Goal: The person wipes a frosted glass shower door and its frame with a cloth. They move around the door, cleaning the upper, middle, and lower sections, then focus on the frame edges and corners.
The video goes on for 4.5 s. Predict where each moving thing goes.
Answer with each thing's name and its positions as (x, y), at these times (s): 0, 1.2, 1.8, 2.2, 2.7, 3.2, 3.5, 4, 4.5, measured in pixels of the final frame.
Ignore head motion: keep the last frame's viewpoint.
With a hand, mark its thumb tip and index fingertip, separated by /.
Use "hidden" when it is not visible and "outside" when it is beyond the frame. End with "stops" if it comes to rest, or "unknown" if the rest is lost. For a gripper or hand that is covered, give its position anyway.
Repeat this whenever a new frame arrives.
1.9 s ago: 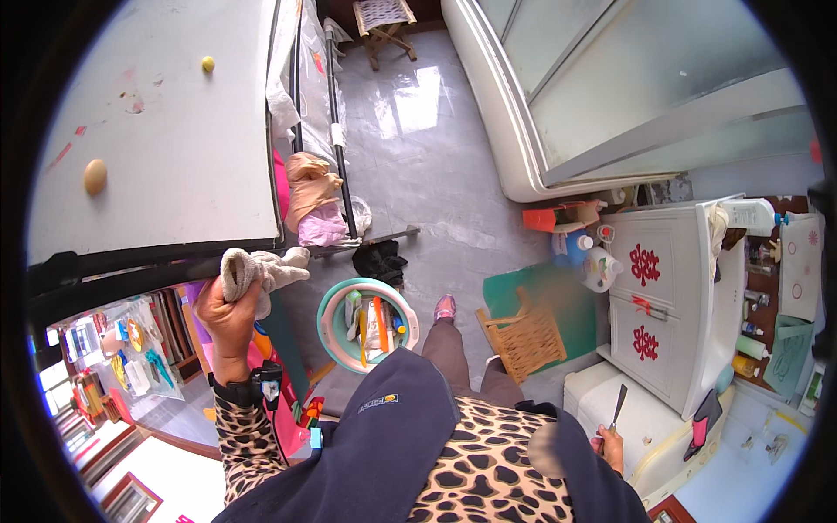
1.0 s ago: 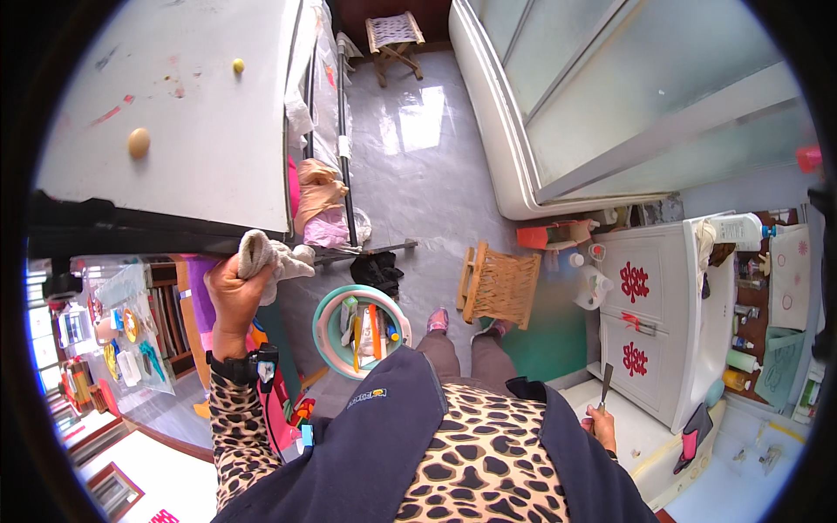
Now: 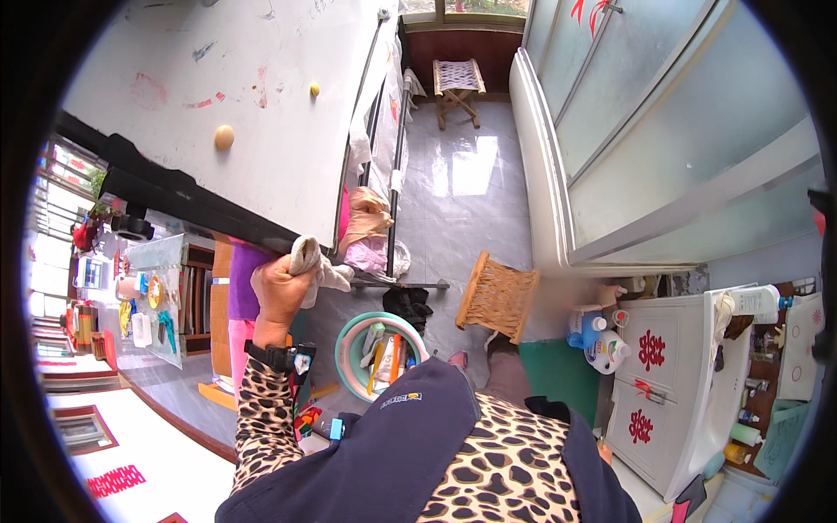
off-white cleaning cloth: (318, 268) (306, 278) (316, 271) (322, 294) (432, 208) (503, 158) (516, 131) (493, 102) (518, 93)
left hand: (314, 264)/(308, 259) (302, 260)/(268, 251) (311, 258)/(285, 245) (315, 288)/(290, 277) (441, 218)/(433, 214) (509, 160)/(502, 161) (523, 138)/(516, 139) (501, 101)/(499, 108) (517, 85)/(517, 92)
right hand: (588, 441)/(588, 446) (606, 398)/(610, 404) (588, 381)/(595, 384) (586, 377)/(593, 380) (588, 322)/(592, 324) (590, 310)/(593, 312) (591, 284)/(593, 288) (563, 251)/(566, 252) (579, 189)/(576, 191)

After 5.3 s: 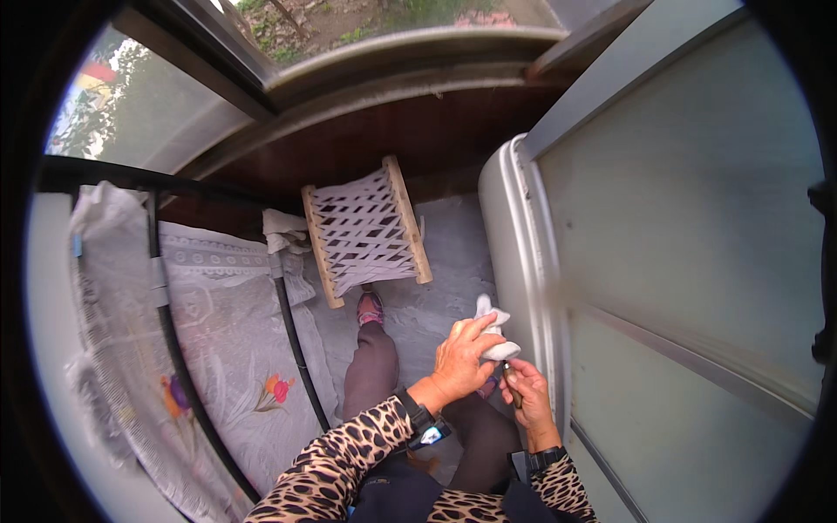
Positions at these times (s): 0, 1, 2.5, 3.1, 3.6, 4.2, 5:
off-white cleaning cloth: (493, 332) (470, 316) (530, 504) (549, 501) outside (479, 515) (493, 507)
wooden-handled metal scraper: (510, 382) (492, 336) hidden (543, 501) (533, 490) (521, 478) (508, 475)
left hand: (491, 362)/(500, 341) (445, 328)/(448, 323) (518, 515)/(559, 486) (541, 514)/(552, 504) outside (509, 515)/(522, 509) (506, 508)/(516, 500)
right hand: (510, 375)/(505, 362) (496, 353)/(494, 335) (513, 513)/(532, 499) (544, 503)/(547, 487) (528, 497)/(540, 488) (524, 490)/(522, 481) (518, 477)/(500, 476)

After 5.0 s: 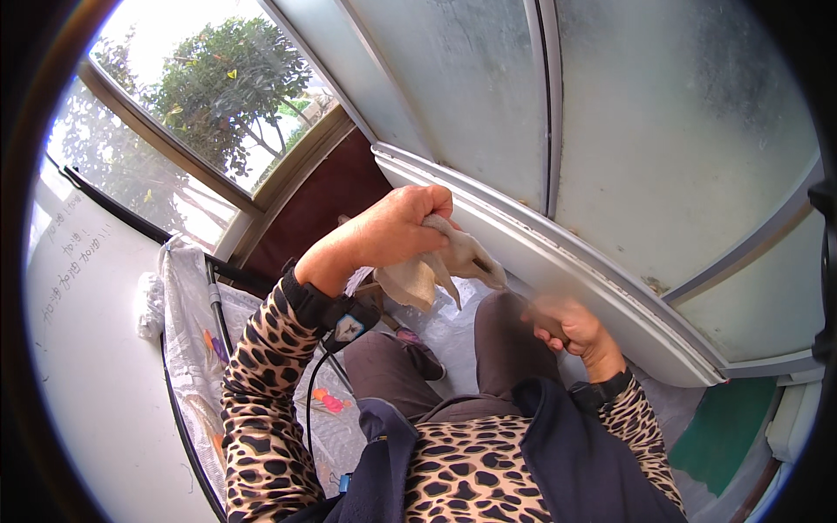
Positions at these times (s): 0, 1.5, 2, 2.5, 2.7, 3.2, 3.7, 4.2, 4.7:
off-white cleaning cloth: (435, 259) (500, 235) (489, 250) (476, 251) (463, 250) (447, 218) (378, 130) (367, 140) (374, 143)
wooden-handled metal scraper: (530, 309) (515, 264) (505, 293) (496, 316) (481, 291) (499, 228) (400, 100) (385, 129) (394, 134)
left hand: (441, 244)/(437, 227) (508, 241)/(518, 241) (504, 254)/(515, 245) (477, 247)/(494, 246) (448, 235)/(469, 232) (433, 220)/(471, 212) (463, 244)/(472, 247) (422, 238)/(431, 238) (421, 238)/(430, 239)
right hand: (540, 300)/(528, 319) (515, 268)/(533, 203) (508, 296)/(510, 258) (487, 276)/(490, 252) (475, 304)/(487, 240) (456, 229)/(464, 207) (384, 124)/(385, 117) (368, 142)/(370, 133) (376, 145)/(378, 136)

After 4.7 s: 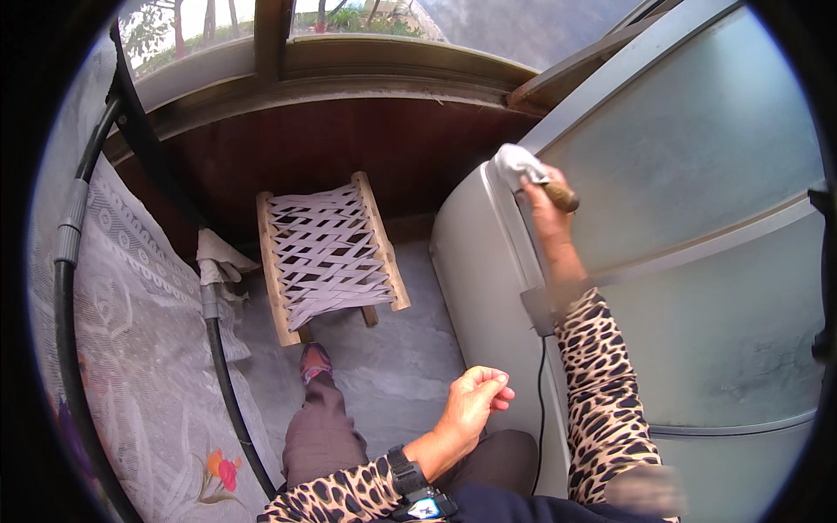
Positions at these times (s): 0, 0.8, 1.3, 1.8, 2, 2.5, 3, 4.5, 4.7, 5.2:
off-white cleaning cloth: (519, 165) (530, 194) (519, 169) (506, 154) (526, 200) (585, 394) (526, 198) (495, 145) (515, 195) (528, 219)
wooden-handled metal scraper: (556, 192) (560, 219) (552, 147) (528, 129) (551, 178) (598, 374) (548, 174) (515, 133) (534, 181) (547, 193)
left hand: (503, 375)/(508, 379) (513, 375)/(516, 378) (509, 378)/(513, 381) (506, 367)/(509, 370) (503, 361)/(505, 363) (505, 379)/(507, 381) (506, 368)/(510, 370) (505, 361)/(507, 364) (510, 359)/(512, 362) (552, 468)/(557, 443)
right hand: (523, 174)/(531, 163) (534, 212)/(536, 199) (528, 160)/(529, 161) (508, 148)/(511, 149) (529, 193)/(532, 195) (582, 391)/(586, 386) (529, 191)/(531, 190) (498, 149)/(499, 149) (521, 199)/(521, 200) (532, 217)/(530, 217)

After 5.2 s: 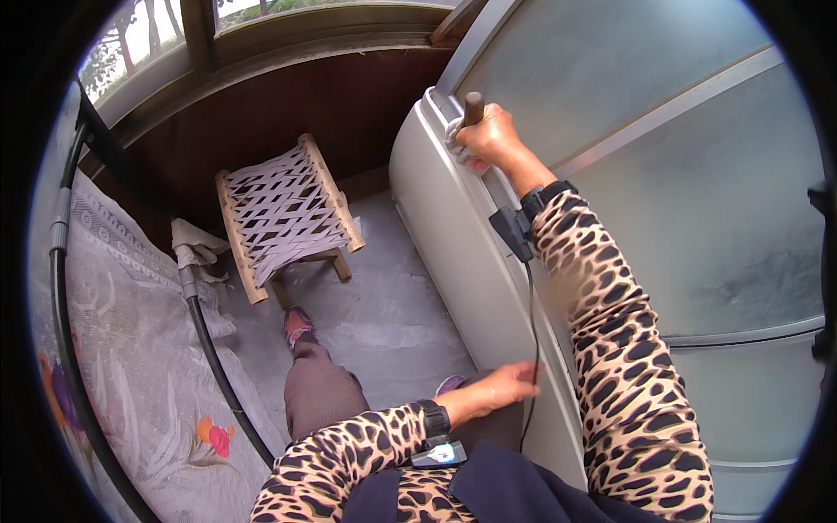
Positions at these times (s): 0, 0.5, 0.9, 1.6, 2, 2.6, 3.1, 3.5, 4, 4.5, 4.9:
off-white cleaning cloth: (458, 139) (472, 152) (516, 249) (584, 411) (590, 368) (536, 335) (515, 334) (527, 314) (516, 327) (511, 353) (494, 336)
wooden-handled metal scraper: (472, 111) (492, 125) (541, 250) (602, 411) (635, 391) (586, 371) (586, 369) (595, 367) (585, 367) (538, 424) (513, 386)
left hand: (537, 394)/(542, 369) (592, 435)/(593, 448) (545, 472)/(549, 473) (532, 497)/(531, 503) (544, 419)/(545, 413) (520, 335)/(530, 322) (486, 307)/(505, 308) (490, 318)/(469, 302) (505, 316)/(507, 306) (520, 335)/(529, 334) (493, 309)/(492, 305)
right hand: (461, 136)/(461, 137) (473, 147)/(475, 146) (522, 255)/(522, 249) (589, 420)/(589, 408) (624, 378)/(615, 366) (594, 345)/(557, 332) (576, 344)/(570, 318) (590, 343)/(586, 331) (567, 361)/(563, 330) (539, 358)/(529, 296) (526, 397)/(511, 337)

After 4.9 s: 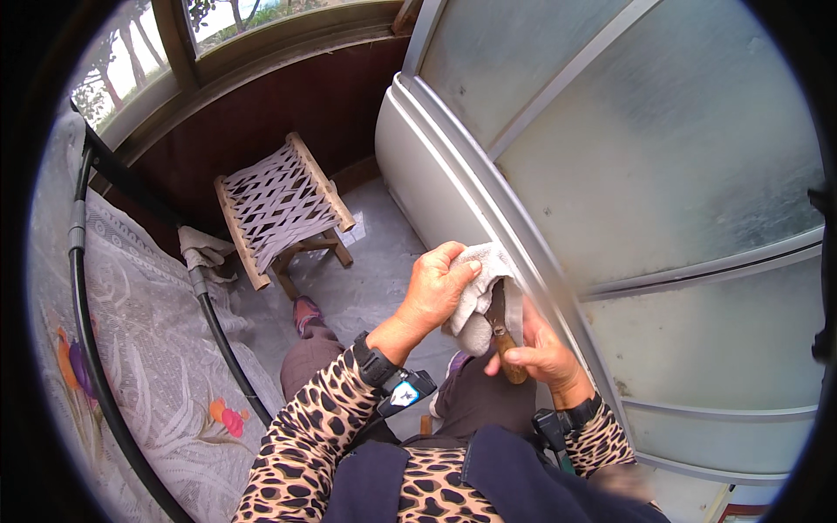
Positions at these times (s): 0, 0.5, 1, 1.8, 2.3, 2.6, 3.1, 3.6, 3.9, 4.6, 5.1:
off-white cleaning cloth: (479, 290) (473, 261) (470, 261) (421, 213) (420, 190) (444, 124) (407, 66) (396, 72) (397, 75) (396, 74) (399, 65)
wooden-handled metal scraper: (504, 340) (507, 309) (480, 321) (452, 260) (464, 251) (514, 113) (420, 40) (399, 47) (400, 46) (403, 50) (408, 42)
left hand: (475, 265)/(475, 262) (469, 259)/(464, 246) (462, 251)/(460, 229) (408, 216)/(416, 196) (412, 204)/(423, 185) (436, 214)/(443, 202) (439, 226)/(454, 224) (433, 228)/(446, 228) (432, 225)/(444, 224) (438, 228)/(449, 229) (431, 233)/(441, 233)
right hand: (514, 348)/(497, 291) (500, 320)/(485, 286) (480, 270)/(480, 240) (478, 259)/(474, 232) (412, 234)/(434, 190) (462, 123)/(463, 129) (413, 70)/(422, 61) (404, 72)/(409, 67) (407, 69)/(410, 69) (407, 73)/(409, 73) (412, 65)/(413, 63)

